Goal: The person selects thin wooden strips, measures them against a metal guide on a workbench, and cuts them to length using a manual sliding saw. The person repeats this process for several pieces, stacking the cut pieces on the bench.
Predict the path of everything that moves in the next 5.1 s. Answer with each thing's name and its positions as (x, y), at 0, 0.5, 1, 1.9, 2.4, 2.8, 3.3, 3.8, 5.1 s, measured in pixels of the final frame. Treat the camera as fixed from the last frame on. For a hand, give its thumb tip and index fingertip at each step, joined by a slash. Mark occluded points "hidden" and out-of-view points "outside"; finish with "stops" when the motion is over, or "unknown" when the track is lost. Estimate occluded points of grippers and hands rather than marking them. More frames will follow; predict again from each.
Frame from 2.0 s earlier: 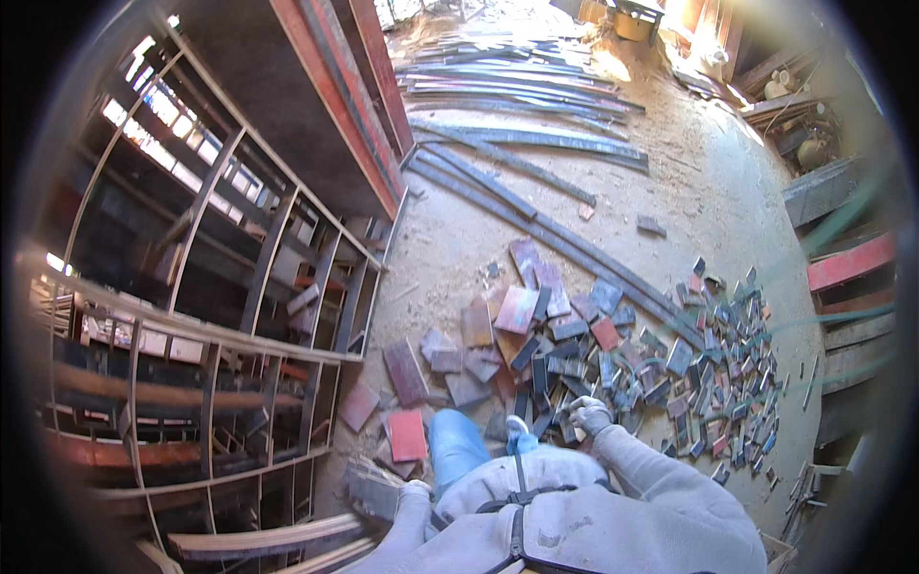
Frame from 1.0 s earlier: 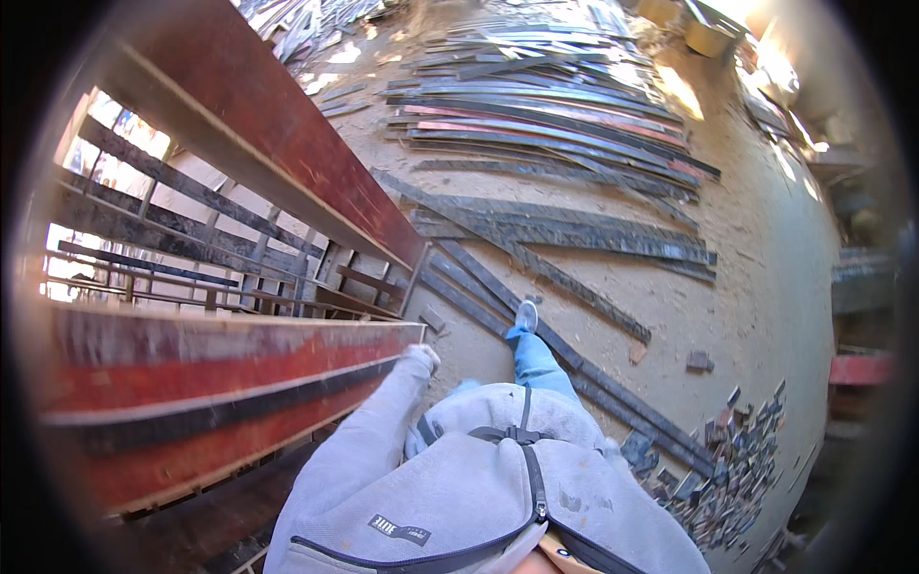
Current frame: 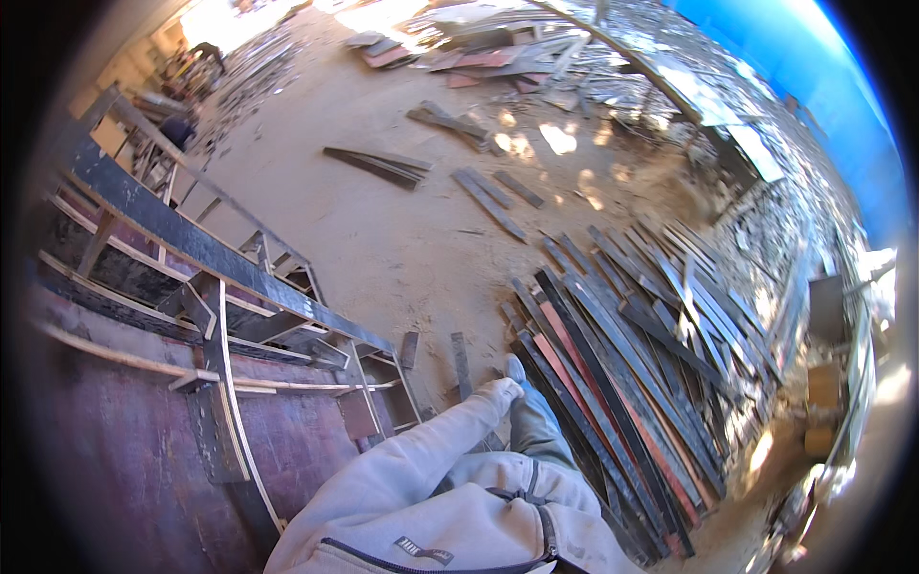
left hand: (518, 391)/(515, 396) (410, 324)/(414, 338) (455, 168)/(455, 168) (588, 47)/(588, 48) (625, 60)/(628, 62) stops
right hand: (584, 500)/(579, 500) (580, 254)/(573, 255) (588, 235)/(587, 239) (618, 74)/(607, 73) (611, 79)/(597, 68) (600, 76)/(602, 73) (613, 71)/(612, 73) (610, 74)/(606, 73) (608, 78)/(605, 78)

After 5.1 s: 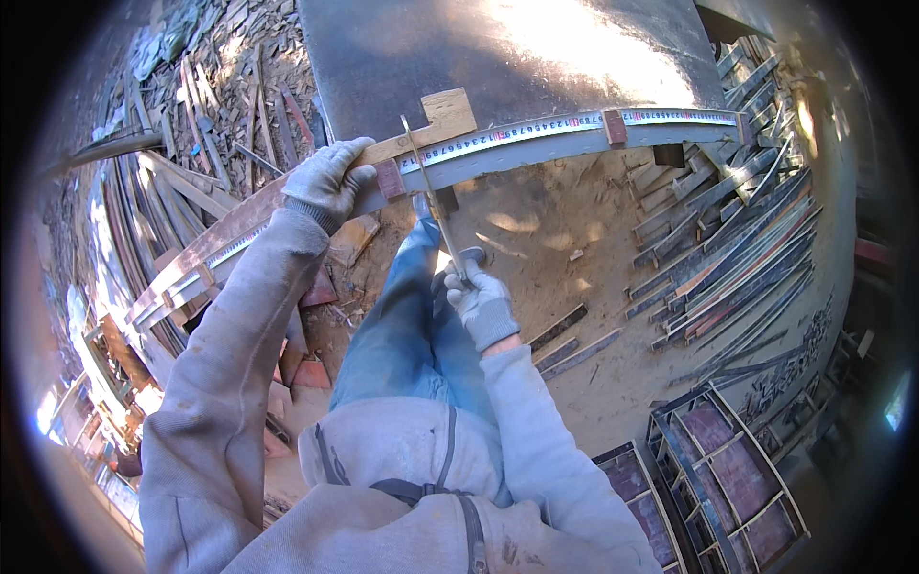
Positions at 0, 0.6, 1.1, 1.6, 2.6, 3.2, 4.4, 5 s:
bundle of long dark plywood strips: hidden hidden (429, 396) (429, 396) (429, 396) (429, 396) (442, 414) (464, 481)
metal C-clamp: (429, 189) (427, 185) (407, 182) (405, 165) hidden hidden hidden (435, 194)
L-shaped wooden stop block: (427, 128) (427, 128) (402, 114) (408, 103) hidden hidden hidden hidden
left hand: (370, 171)/(368, 142) (372, 169)/(366, 143) (343, 145)/(326, 122) (370, 140)/(356, 115) (480, 391)/(487, 376) (433, 416)/(430, 411) (434, 436)/(444, 403) (470, 498)/(474, 480)
right hand: (472, 260)/(459, 259) (468, 255)/(439, 260) (408, 232)/(425, 217) (428, 202)/(417, 212) (472, 352)/(489, 356) (402, 398)/(420, 409) (421, 426)/(431, 420) (450, 495)/(431, 471)

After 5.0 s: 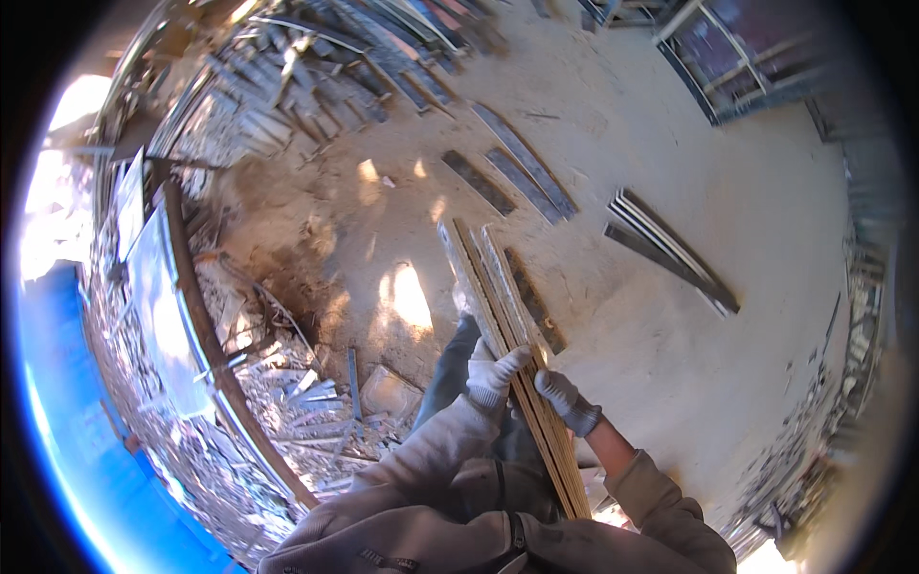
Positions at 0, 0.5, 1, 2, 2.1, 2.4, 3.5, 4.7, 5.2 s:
bundle of long dark plywood strips: (517, 352) (277, 264) (158, 278) (186, 290) (183, 291) (149, 292) (170, 277) (151, 318) (184, 291)
left hand: (528, 352)/(522, 335) (262, 371)/(261, 279) (130, 282)/(148, 292) (203, 371)/(217, 378) (201, 367)/(214, 387) (170, 347)/(154, 345) (183, 384)/(180, 363) (145, 280)/(143, 288) (213, 380)/(218, 395)
right hand: (538, 376)/(518, 386) (324, 366)/(336, 305) (242, 283)/(219, 221) (168, 258)/(165, 265) (168, 258)/(165, 265) (137, 296)/(134, 299) (136, 318)/(139, 323) (112, 226)/(122, 233) (156, 232)/(176, 225)

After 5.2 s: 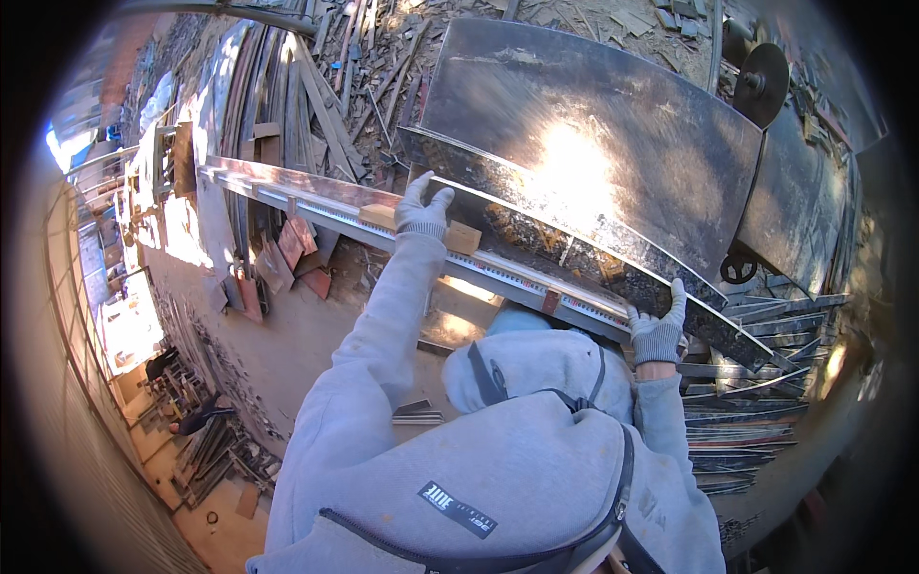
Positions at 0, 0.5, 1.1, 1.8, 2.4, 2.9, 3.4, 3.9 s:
bundle of long dark plywood strips: (574, 251) (587, 238) (556, 227) (583, 236) (590, 240) (604, 240) (630, 268) (620, 297)
left hand: (449, 192)/(433, 175) (533, 196)/(503, 146) (412, 140)/(407, 139) (498, 225)/(504, 191) (530, 224)/(550, 177) (584, 214)/(593, 179) (603, 262)/(622, 230) (609, 301)/(602, 268)
right hand: (679, 283)/(665, 283) (734, 332)/(717, 329) (643, 266)/(615, 289) (661, 299)/(673, 274) (660, 310)/(686, 255) (701, 319)/(717, 283) (725, 334)/(735, 306) (710, 345)/(720, 321)

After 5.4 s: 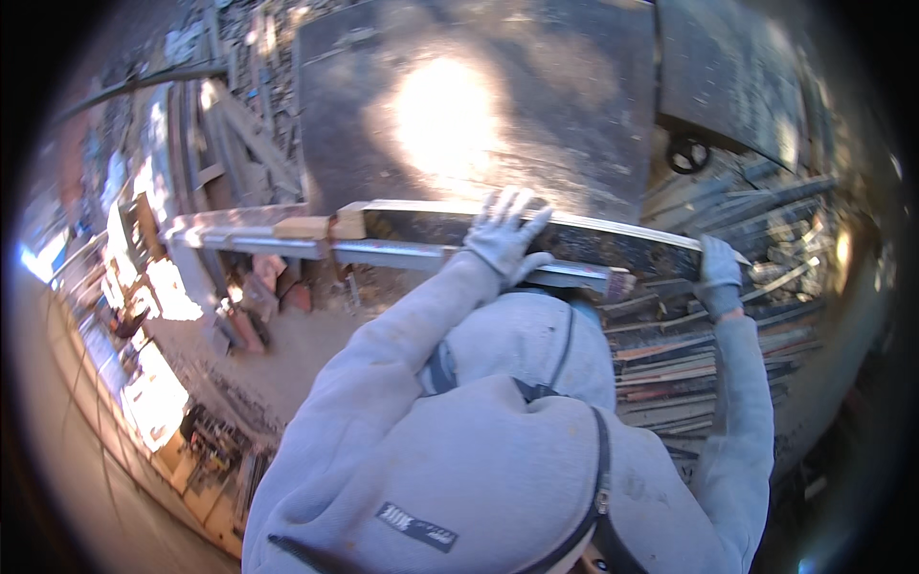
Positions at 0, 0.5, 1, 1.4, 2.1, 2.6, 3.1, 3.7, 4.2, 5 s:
bundle of long dark plywood strips: (560, 237) (579, 227) (595, 222) (582, 227) (566, 221) (548, 206) (568, 204) (543, 209) (532, 196) (508, 249)
bundle of short plywood strips: hidden hidden hidden hidden hidden hidden hidden (687, 307) (724, 259) (647, 235)
sliding metal saw table with ruler fence: (474, 108) (485, 101) (498, 70) (497, 67) (496, 77) (462, 92) (498, 73) (512, 89) (518, 75) (479, 124)
left hand: (542, 258)/(542, 210) (538, 232)/(529, 202) (540, 204)/(534, 178) (542, 200)/(530, 176) (546, 195)/(527, 173) (528, 240)/(547, 180) (523, 224)/(544, 156) (526, 215)/(553, 145) (501, 200)/(495, 168) (491, 266)/(491, 224)
right hand: (697, 276)/(702, 236) (748, 226)/(745, 226) (748, 214)/(758, 218) (724, 234)/(727, 201) (727, 225)/(730, 201) (725, 218)/(727, 193) (731, 209)/(732, 188) (674, 336)/(683, 311) (711, 291)/(700, 277) (641, 268)/(632, 248)

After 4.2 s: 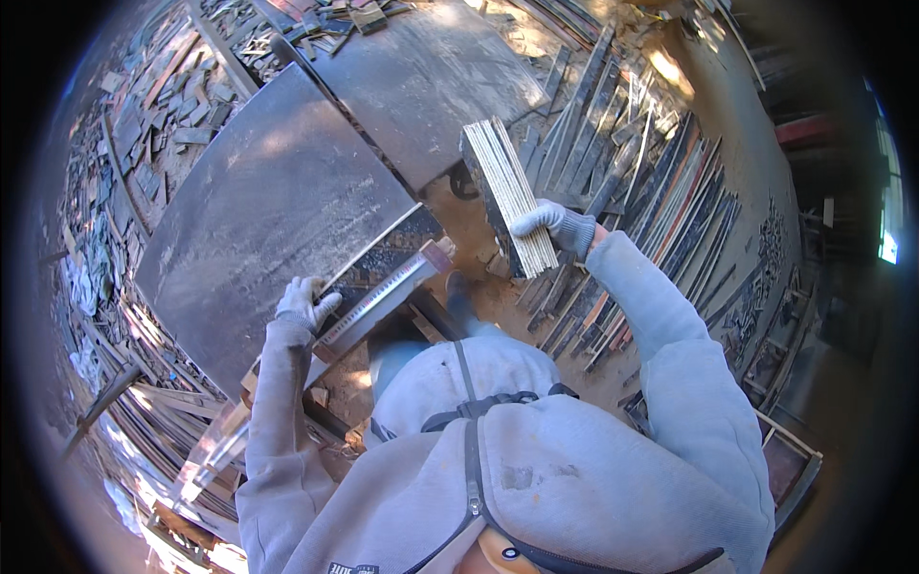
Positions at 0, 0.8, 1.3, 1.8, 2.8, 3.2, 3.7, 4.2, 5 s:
bundle of long dark plywood strips: (342, 291) (363, 333) (263, 250) (231, 272) stops
bundle of short plywood strips: (508, 198) (458, 230) (463, 212) (427, 272) (426, 243) stops
sliding metal saw table with ruler fence: (273, 222) (276, 275) (293, 273) (293, 273) (295, 291) stops
left hand: (338, 304)/(322, 284) (373, 349)/(354, 320) (267, 288)/(256, 267) (423, 322)/(379, 266) (425, 303)/(385, 252) (426, 298)/(381, 252) stops
right hand: (516, 231)/(506, 228) (469, 259)/(459, 248) (484, 237)/(477, 204) (459, 254)/(445, 244) (474, 207)/(454, 197) (475, 206)/(452, 197) (469, 201)/(447, 193) stops

